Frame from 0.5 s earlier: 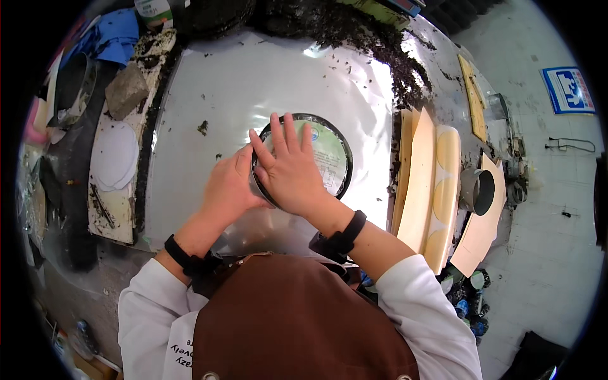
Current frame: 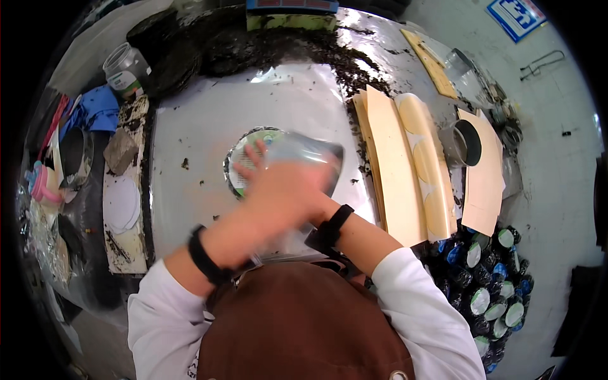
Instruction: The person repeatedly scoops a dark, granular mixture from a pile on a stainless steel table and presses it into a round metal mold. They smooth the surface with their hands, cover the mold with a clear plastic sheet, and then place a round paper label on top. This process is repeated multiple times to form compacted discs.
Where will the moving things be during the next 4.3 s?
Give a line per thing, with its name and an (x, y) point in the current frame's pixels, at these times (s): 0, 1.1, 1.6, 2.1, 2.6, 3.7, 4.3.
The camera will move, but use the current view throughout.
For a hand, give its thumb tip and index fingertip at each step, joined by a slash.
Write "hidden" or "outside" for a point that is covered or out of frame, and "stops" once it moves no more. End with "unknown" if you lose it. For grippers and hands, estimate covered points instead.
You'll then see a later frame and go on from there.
round metal ring mold: (306, 165) (298, 198) (243, 230) stops
stack of tan round-sticker sheets: (404, 169) (404, 169) (401, 161) (402, 160) (395, 166) (408, 159) (503, 108)
left hand: (280, 171)/(282, 144) (286, 231)/(290, 182) (213, 211)/(203, 182) (184, 242)/(175, 221) (188, 242)/(183, 220) (184, 249)/(178, 231) (159, 236)/(153, 216)
right hand: (279, 157)/(259, 141) (309, 244)/(309, 236) (385, 225)/(391, 212) (403, 217)/(417, 218) (435, 230)/(441, 230) (433, 211)/(428, 210) (577, 97)/(573, 98)

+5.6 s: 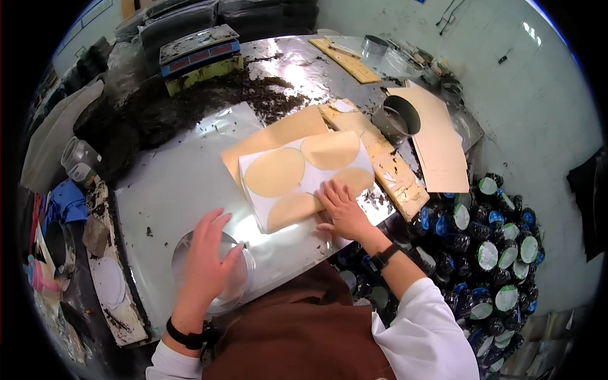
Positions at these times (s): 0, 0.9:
stack of tan round-sticker sheets: (299, 173) (353, 108)
left hand: (232, 249)/(224, 217) (199, 248)/(196, 230)
right hand: (317, 222)/(317, 184) (383, 147)/(381, 141)

